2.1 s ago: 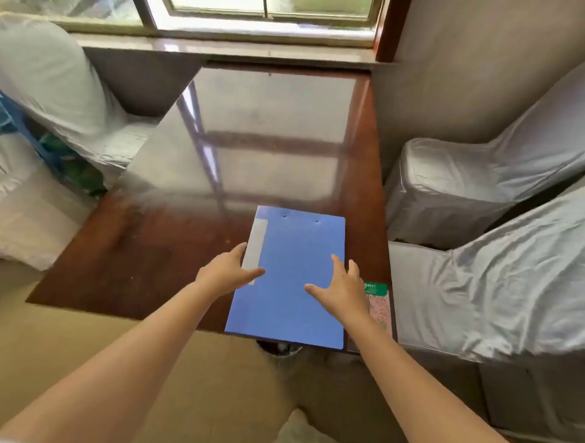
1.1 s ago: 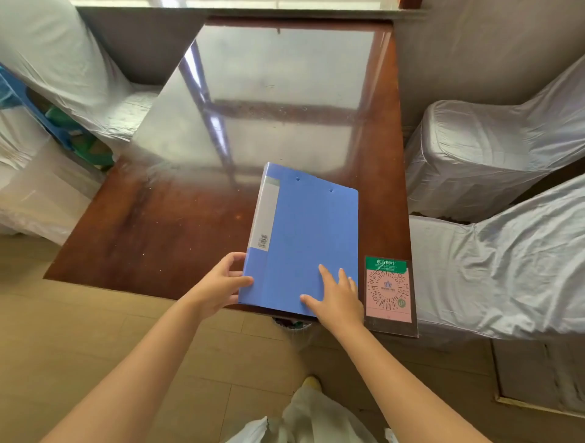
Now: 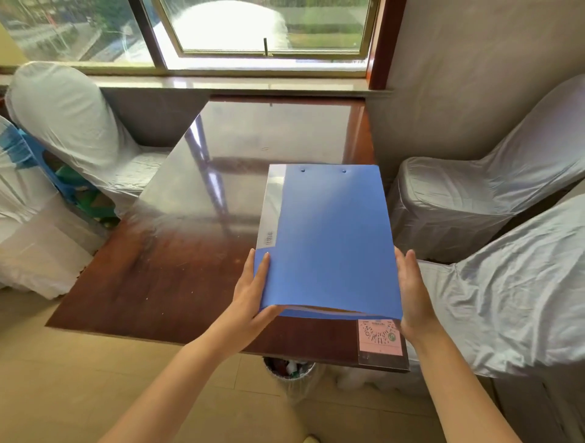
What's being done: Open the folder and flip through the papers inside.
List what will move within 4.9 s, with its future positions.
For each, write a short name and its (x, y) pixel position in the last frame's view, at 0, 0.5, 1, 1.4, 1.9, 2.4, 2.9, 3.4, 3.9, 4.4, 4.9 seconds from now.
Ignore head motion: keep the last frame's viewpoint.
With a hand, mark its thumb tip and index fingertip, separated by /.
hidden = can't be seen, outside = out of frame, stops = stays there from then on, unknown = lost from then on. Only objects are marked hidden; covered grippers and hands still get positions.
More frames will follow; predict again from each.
blue folder: (328, 237) (280, 214) (269, 222) (286, 231) (298, 237) (304, 235) (300, 223) (297, 219) (290, 219) (298, 220) (298, 222)
orange-bordered menu sheet: hidden (344, 223) (344, 223) (347, 227) (351, 216) (250, 211) stops
orange-bordered menu sheet: hidden hidden hidden (417, 240) (417, 240) (417, 240) (417, 240) (387, 217) (361, 222) (367, 220) (358, 227)
left hand: (284, 302)/(266, 250) (260, 260)/(263, 254) (261, 300)/(260, 280) (277, 312)/(277, 293) (296, 321)/(295, 301) (298, 321)/(297, 295) (291, 308)/(289, 279) (290, 303)/(287, 276) (276, 306)/(275, 277) (285, 309)/(288, 282) (287, 308)/(287, 280)
right hand: (401, 250)/(372, 240) (390, 269)/(407, 239) (397, 285)/(406, 236) (400, 277)/(417, 238) (353, 258)/(359, 231) (319, 278)/(315, 253) (434, 299)/(432, 258) (434, 275)/(436, 272) (434, 281)/(437, 264) (426, 288)/(465, 250) (362, 280)/(393, 252)

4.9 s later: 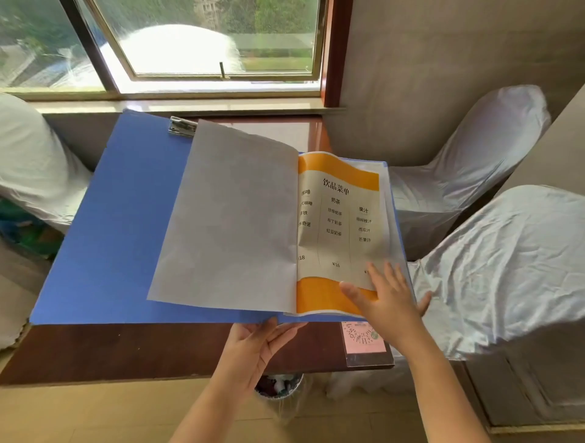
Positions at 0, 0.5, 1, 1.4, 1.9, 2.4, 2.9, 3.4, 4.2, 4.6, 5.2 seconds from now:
blue folder: (279, 235) (271, 234) (266, 233) (285, 229) (266, 226) (265, 229) (262, 230) (271, 234) (255, 234) (249, 231) (238, 250)
orange-bordered menu sheet: (337, 233) (335, 231) (330, 212) (239, 222) (212, 225) (212, 225) (212, 225) hidden hidden hidden hidden
drink photo menu sheet with blank back: (388, 228) (388, 228) (388, 228) (388, 228) (388, 228) (350, 230) (346, 228) (220, 220) (197, 230) (197, 230) (192, 230)
left hand: (277, 320)/(273, 292) (270, 320)/(265, 293) (266, 318)/(263, 296) (282, 319)/(292, 306) (258, 318)/(259, 293) (258, 321)/(259, 295) (256, 321)/(256, 296) (259, 323)/(266, 298) (245, 332)/(244, 303) (236, 321)/(236, 295) (195, 287)/(218, 279)
right hand: (345, 283)/(368, 253) (350, 285)/(388, 241) (335, 258)/(338, 237) (248, 303)/(246, 267) (423, 293)/(418, 243) (408, 276)/(408, 275) (395, 253)/(383, 231) (226, 321)/(221, 278) (400, 270)/(396, 244) (388, 273)/(388, 244) (366, 284)/(368, 259)

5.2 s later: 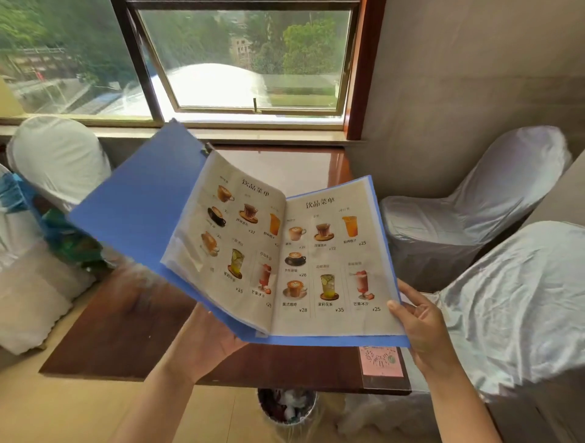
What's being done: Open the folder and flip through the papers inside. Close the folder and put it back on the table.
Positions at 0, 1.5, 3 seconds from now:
blue folder: (269, 261) (301, 301) (301, 316)
left hand: (231, 291)/(252, 284) (249, 328)/(256, 329) (259, 398)/(269, 362)
right hand: (385, 301)/(387, 278) (350, 332)/(352, 321) (334, 386)/(329, 353)

